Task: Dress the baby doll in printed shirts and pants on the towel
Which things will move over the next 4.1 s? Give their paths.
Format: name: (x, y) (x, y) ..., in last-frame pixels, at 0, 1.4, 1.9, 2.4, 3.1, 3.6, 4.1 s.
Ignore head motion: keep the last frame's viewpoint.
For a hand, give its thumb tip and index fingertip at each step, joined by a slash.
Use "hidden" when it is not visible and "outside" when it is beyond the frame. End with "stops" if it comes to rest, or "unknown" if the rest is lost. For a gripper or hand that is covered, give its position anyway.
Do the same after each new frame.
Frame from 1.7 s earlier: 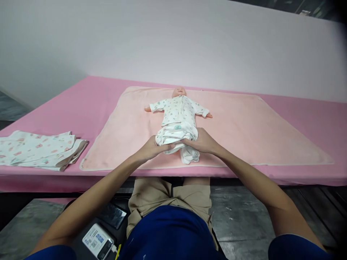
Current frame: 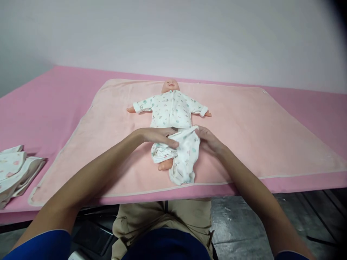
white printed baby pants: (181, 152) (175, 148) (177, 149) (176, 150) (178, 146) (185, 164) (190, 161)
left hand: (181, 149)/(182, 147) (180, 144)/(180, 141) (178, 147)/(182, 144) (177, 147)/(184, 144) (177, 148)/(181, 146) (182, 159)/(177, 157) (183, 157)/(188, 148)
right hand: (192, 134)/(188, 139) (186, 149)/(182, 148) (189, 147)/(181, 145) (188, 149)/(181, 152) (191, 158)/(181, 146) (188, 173)/(191, 167) (198, 162)/(201, 161)

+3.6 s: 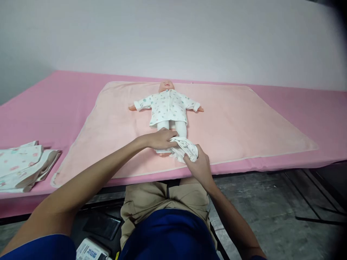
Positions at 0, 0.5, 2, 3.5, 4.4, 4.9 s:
white printed baby pants: (182, 148) (186, 147) (178, 141) (174, 141) (171, 130) (172, 128)
left hand: (179, 144)/(175, 144) (180, 144)/(184, 137) (176, 140)/(176, 132) (175, 136)/(173, 136) (156, 107)/(158, 116) (158, 100)/(155, 109)
right hand: (185, 155)/(187, 151) (193, 147)/(195, 146) (189, 143)/(190, 136) (179, 135)/(181, 134) (180, 111)/(183, 117) (176, 101)/(184, 109)

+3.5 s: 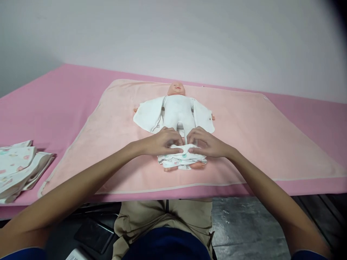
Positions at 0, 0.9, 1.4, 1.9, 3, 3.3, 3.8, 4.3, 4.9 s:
white printed baby pants: (182, 157) (179, 140) (179, 137) (178, 137) (180, 135) (180, 132) (179, 131) (179, 138) (182, 136)
left hand: (185, 151)/(182, 150) (165, 113)/(165, 122) (167, 105)/(162, 113) (168, 100)/(162, 108) unknown
right hand: (189, 151)/(191, 148) (191, 121)/(194, 126) (188, 107)/(194, 117) (191, 103)/(196, 112) (193, 99)/(196, 109) (186, 94)/(192, 101) (177, 168)/(178, 164) (185, 174)/(188, 166) (205, 175)/(205, 173)

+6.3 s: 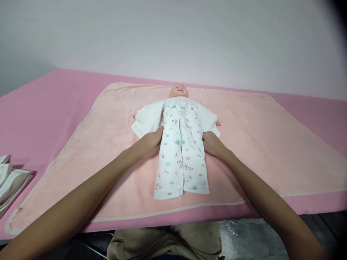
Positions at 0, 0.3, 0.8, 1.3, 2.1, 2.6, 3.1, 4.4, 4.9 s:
white printed baby pants: (182, 148) (181, 151) (181, 151) (184, 155) (182, 167) stops
white printed baby shirt: (150, 118) (175, 119) (178, 111) (180, 113) (180, 121) stops
left hand: (166, 142)/(168, 135) (155, 130)/(152, 130) (166, 114)/(164, 114) (164, 133)/(159, 141) (183, 121)/(176, 121) (181, 123)/(176, 124) (182, 122)/(178, 123) (184, 123)/(178, 124) (181, 124)/(175, 123)

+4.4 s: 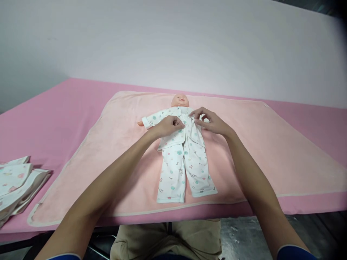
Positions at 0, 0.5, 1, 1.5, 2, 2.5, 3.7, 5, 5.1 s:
right hand: (194, 121)/(196, 120) (184, 126)/(183, 125) (185, 128)/(189, 123) (184, 127)/(185, 127) (190, 125)/(186, 121) (200, 122)/(198, 120) (187, 124)/(190, 120) (184, 126)/(189, 122) (184, 126)/(188, 123)

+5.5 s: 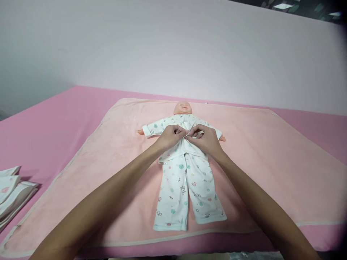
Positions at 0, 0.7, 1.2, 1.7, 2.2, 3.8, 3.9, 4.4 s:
left hand: (190, 133)/(183, 137) (187, 136)/(185, 137) (186, 134)/(184, 138) (185, 129)/(180, 126) (186, 124)/(182, 127) (187, 122)/(176, 126) stops
right hand: (187, 137)/(191, 136) (186, 135)/(191, 131) (187, 132)/(189, 137) (190, 128)/(190, 130) (190, 121)/(190, 121) (188, 123)/(188, 122) (186, 124)/(188, 123) (187, 121)/(189, 123)

